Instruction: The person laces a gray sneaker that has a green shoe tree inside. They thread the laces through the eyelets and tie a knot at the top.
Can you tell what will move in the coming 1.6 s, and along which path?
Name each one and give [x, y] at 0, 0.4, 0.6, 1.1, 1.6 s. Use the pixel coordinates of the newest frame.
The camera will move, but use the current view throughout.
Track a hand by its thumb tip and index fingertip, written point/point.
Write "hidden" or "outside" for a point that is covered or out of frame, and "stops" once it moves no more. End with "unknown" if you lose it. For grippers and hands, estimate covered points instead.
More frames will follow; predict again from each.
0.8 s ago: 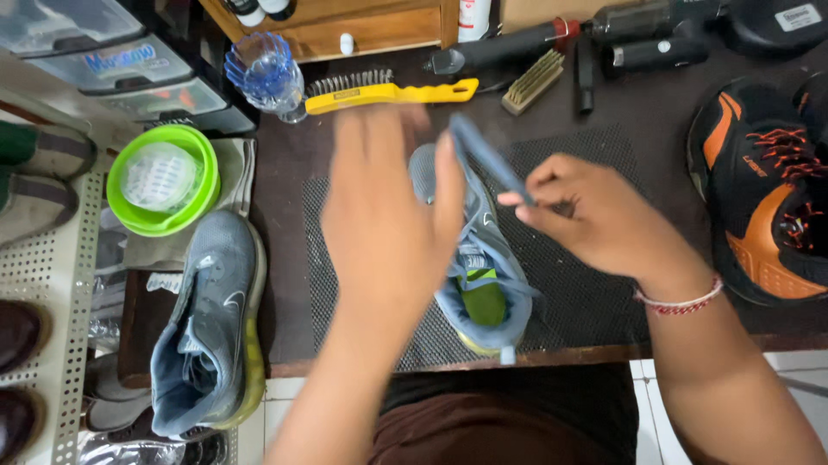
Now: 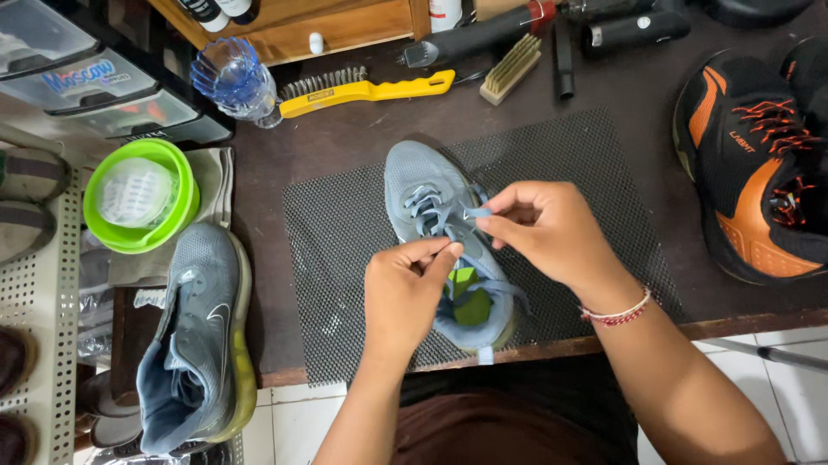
right hand: [485, 226]/[483, 210] [469, 230]/[475, 221] [467, 227]/[475, 219] [467, 238]/[474, 234] [484, 248]/[475, 234]

